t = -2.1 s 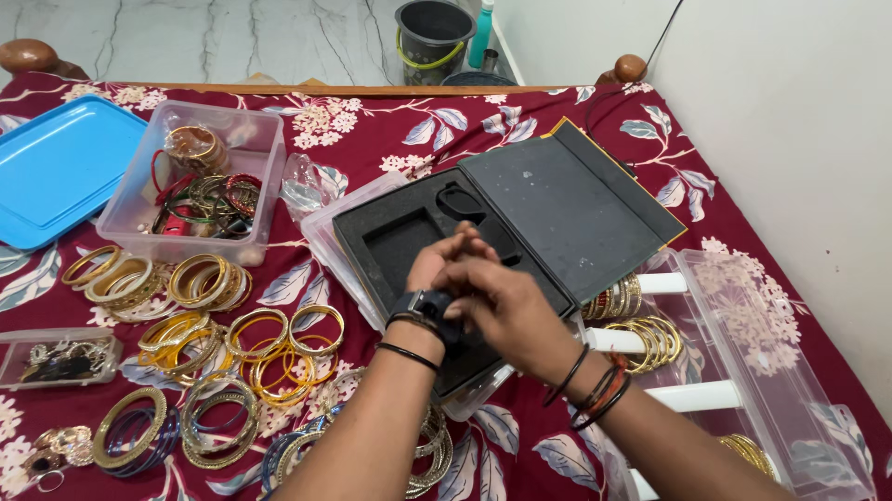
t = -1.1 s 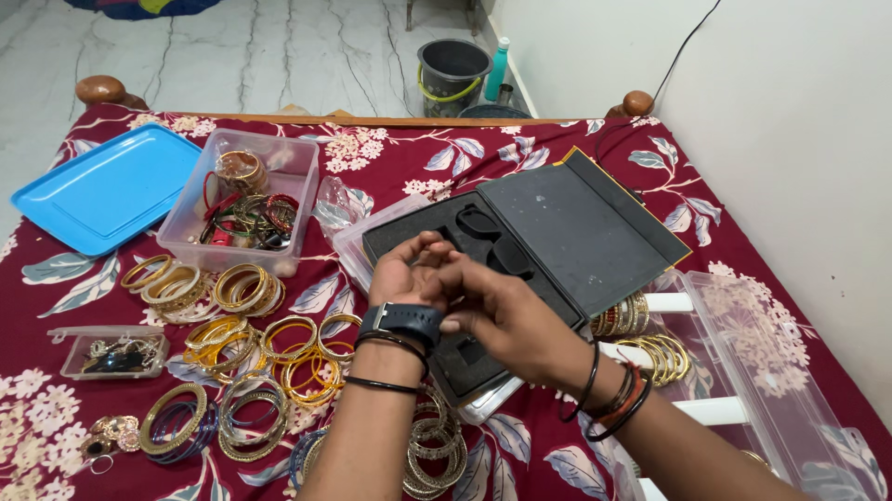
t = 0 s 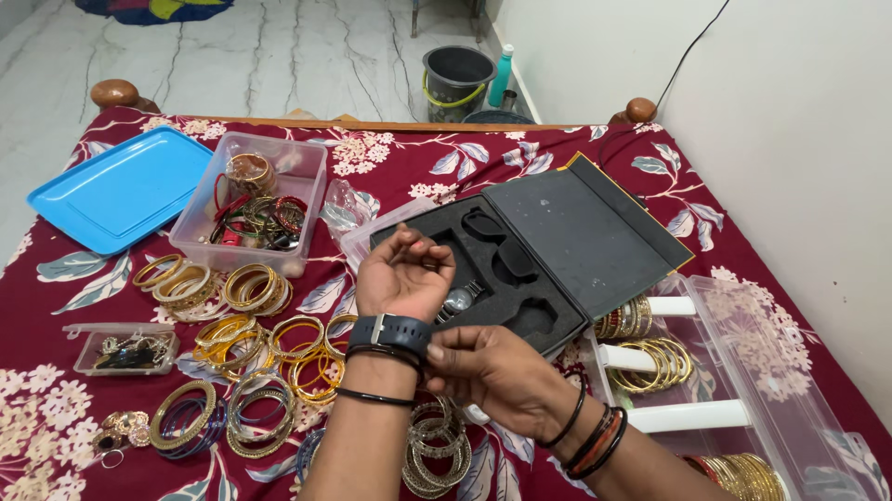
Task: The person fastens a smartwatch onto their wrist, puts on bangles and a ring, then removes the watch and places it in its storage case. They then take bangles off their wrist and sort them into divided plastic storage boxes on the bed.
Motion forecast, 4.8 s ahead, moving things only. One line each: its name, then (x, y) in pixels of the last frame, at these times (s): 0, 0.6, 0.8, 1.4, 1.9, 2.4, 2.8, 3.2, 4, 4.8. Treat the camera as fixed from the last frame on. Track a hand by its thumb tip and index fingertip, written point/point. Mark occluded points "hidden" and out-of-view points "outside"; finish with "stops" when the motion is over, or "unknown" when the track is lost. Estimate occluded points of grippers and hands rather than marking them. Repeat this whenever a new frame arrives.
left hand: (402, 229)/(402, 232) (373, 219)/(377, 211) (361, 213)/(367, 204) (302, 198)/(304, 185) (257, 200)/(260, 188) (271, 201)/(272, 189) (285, 215)/(286, 202) (302, 231)/(300, 217) (328, 241)/(328, 227) (276, 237)/(280, 235)
right hand: (440, 349)/(425, 354) (405, 327)/(390, 348) (386, 327)/(374, 350) (337, 320)/(323, 340) (297, 328)/(290, 346) (287, 316)/(286, 345) (305, 338)/(301, 354) (323, 352)/(318, 360) (331, 346)/(326, 374) (319, 359)/(319, 370)

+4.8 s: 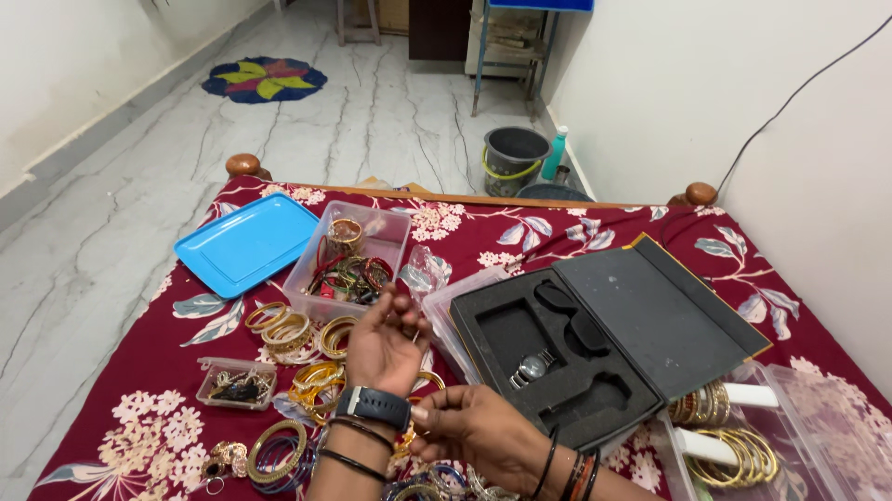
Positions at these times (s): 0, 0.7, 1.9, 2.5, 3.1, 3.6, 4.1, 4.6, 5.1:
plastic-wrapped bundle of gold bangles: (344, 235) (344, 235) (380, 223) (479, 321) (429, 285) (357, 232) (358, 234) stops
wide gold bangle: hidden hidden hidden hidden hidden hidden (335, 293) (336, 250) (415, 278)
left hand: (387, 298)/(390, 296) (332, 258)/(340, 249) (373, 217)/(379, 207) (466, 326)/(451, 304) (347, 288)/(353, 281) (341, 300)/(334, 291) (332, 280)/(324, 292) (320, 245)/(319, 250) (397, 312)/(387, 269)
right hand: (420, 411)/(417, 422) (411, 328)/(415, 322) (429, 278)/(426, 277) (492, 291)/(468, 298) (448, 277)/(442, 270) (370, 226)/(379, 216) (357, 234)/(374, 217) (381, 240)/(373, 237) (409, 269)/(395, 243)

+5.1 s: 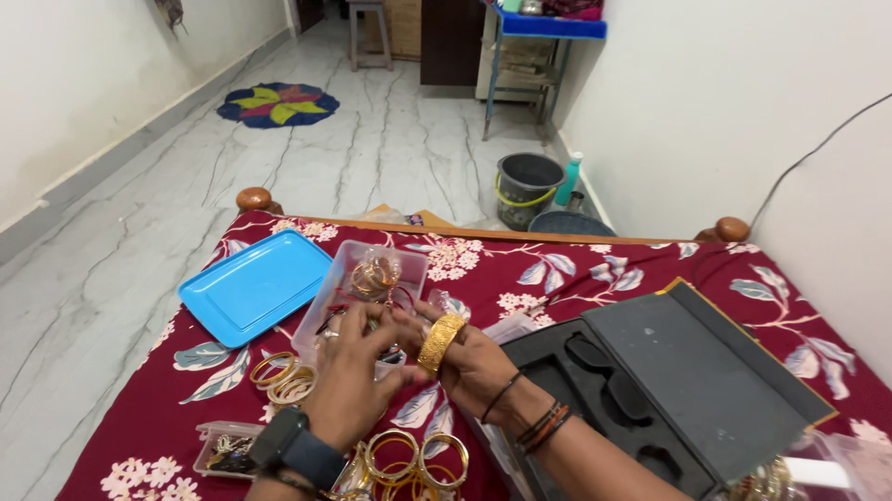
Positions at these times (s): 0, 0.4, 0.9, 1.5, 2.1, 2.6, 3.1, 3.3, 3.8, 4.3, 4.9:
wide gold bangle: (439, 342) (494, 403) (555, 485) (584, 451) (557, 404) (520, 432) (514, 470) (511, 471) (503, 466) (449, 490) (340, 477)
left hand: (420, 382)/(408, 331) (480, 446)/(522, 363) outside/(600, 432) (547, 469)/(503, 368) outside/(610, 450) (424, 382)/(410, 334) (427, 371)/(402, 310) (430, 377)/(392, 316) (424, 376)/(376, 321) (345, 459)/(328, 412) (203, 465)/(210, 453)
right hand: (433, 334)/(417, 301) (467, 404)/(443, 340) outside/(415, 415) (515, 339)/(496, 341) (517, 269)/(507, 268) (481, 370)/(477, 349) (449, 389)/(459, 329) (440, 389)/(469, 328) (436, 380)/(479, 327) (369, 425)/(395, 366) (276, 457)/(245, 424)

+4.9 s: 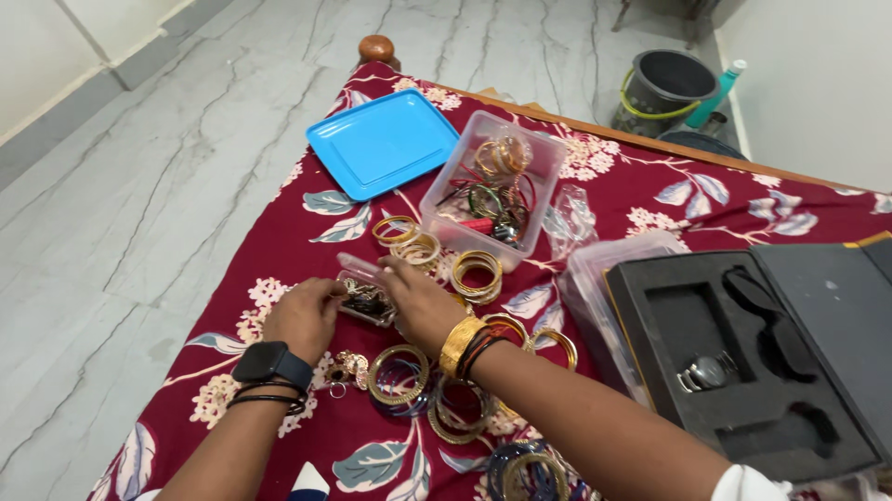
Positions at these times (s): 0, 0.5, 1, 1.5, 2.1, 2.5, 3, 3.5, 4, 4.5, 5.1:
wide gold bangle: (461, 344) (454, 328) (478, 331) (474, 334) (472, 335) (495, 340) (629, 440) outside outside outside (679, 490)
small silver ring: hidden hidden hidden hidden hidden hidden (462, 312) (539, 344) (617, 388) (636, 406) (672, 379)
left hand: (336, 300)/(341, 291) (338, 292)/(339, 288) (384, 303)/(371, 286) (380, 312)/(376, 291) (379, 319)/(382, 316) (387, 300)/(387, 307) (452, 296)/(469, 303) (548, 320)/(536, 358) (613, 400)/(607, 354) (630, 422)/(617, 378) (560, 339)/(526, 261)
right hand: (403, 310)/(379, 273) (415, 295)/(394, 243) (426, 301)/(394, 266) (417, 295)/(394, 268) (408, 287)/(397, 262) (426, 281)/(409, 269) (519, 382)/(484, 373) (559, 467)/(535, 446) (578, 488)/(573, 469) (582, 484)/(584, 472) (570, 377)/(606, 301)

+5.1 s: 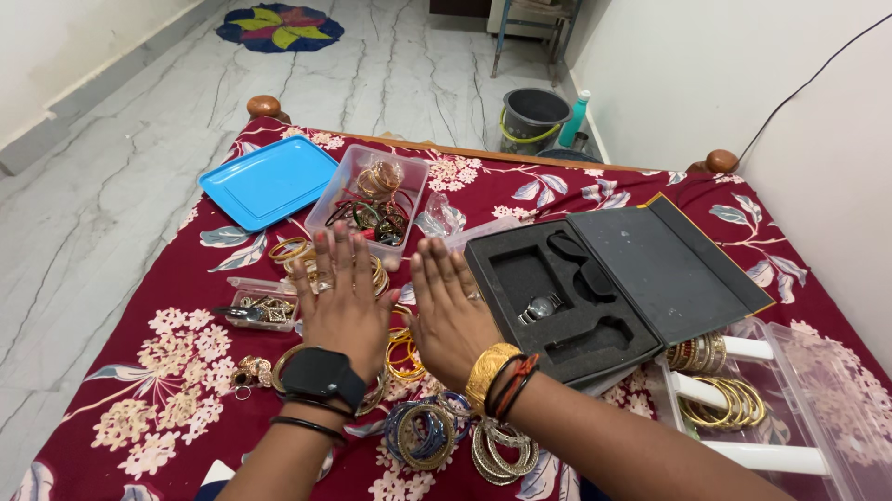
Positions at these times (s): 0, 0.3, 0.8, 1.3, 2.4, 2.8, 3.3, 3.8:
wide gold bangle: (489, 373) (483, 368) (481, 359) (487, 323) (455, 323) (389, 307) (417, 339) (428, 408)
small silver ring: (474, 296) (477, 295) (478, 286) (495, 253) (384, 246) (348, 244) hidden hidden
left hand: (393, 284)/(354, 229) (413, 300)/(381, 248) (411, 294)/(370, 244) (421, 247)/(384, 197) (360, 227)/(392, 237) (281, 243)/(313, 206) (347, 230)/(351, 223) (340, 332)/(343, 274)
right hand: (404, 310)/(419, 250) (419, 303)/(429, 251) (418, 295)/(432, 242) (428, 251)/(457, 199) (429, 235)/(428, 250) (396, 217)/(370, 192) (371, 236)/(360, 250) (356, 322)/(381, 267)

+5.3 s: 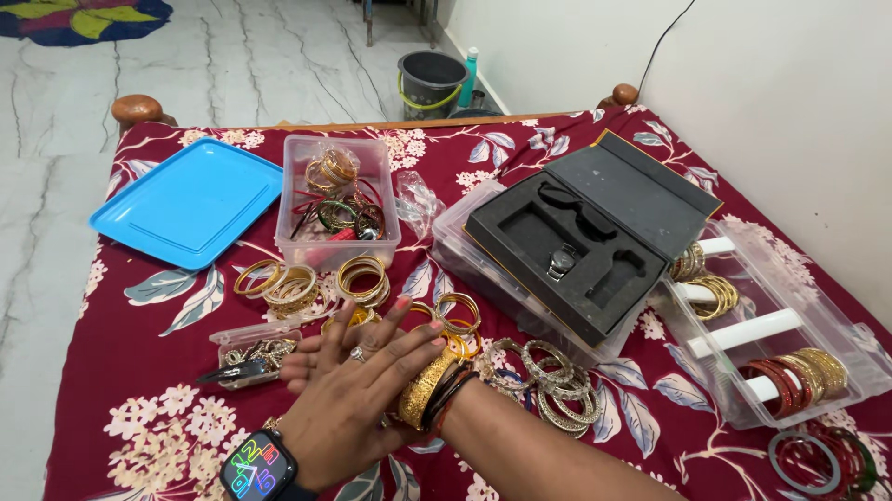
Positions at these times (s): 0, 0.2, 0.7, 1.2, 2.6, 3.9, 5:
wide gold bangle: (425, 387) (411, 389) (393, 381) (378, 376) (354, 274) hidden hidden
left hand: (420, 434)/(442, 342) (403, 433)/(427, 347) (393, 418)/(389, 351) (383, 419)/(376, 345) (320, 354)/(305, 315) (337, 380)/(338, 365) (334, 340)/(338, 342)
right hand: (336, 320)/(298, 345) (320, 394)/(292, 374) (338, 341)/(304, 351) (338, 354)/(328, 361) (351, 309)/(360, 292) (319, 402)/(315, 382) (287, 476)/(260, 456)

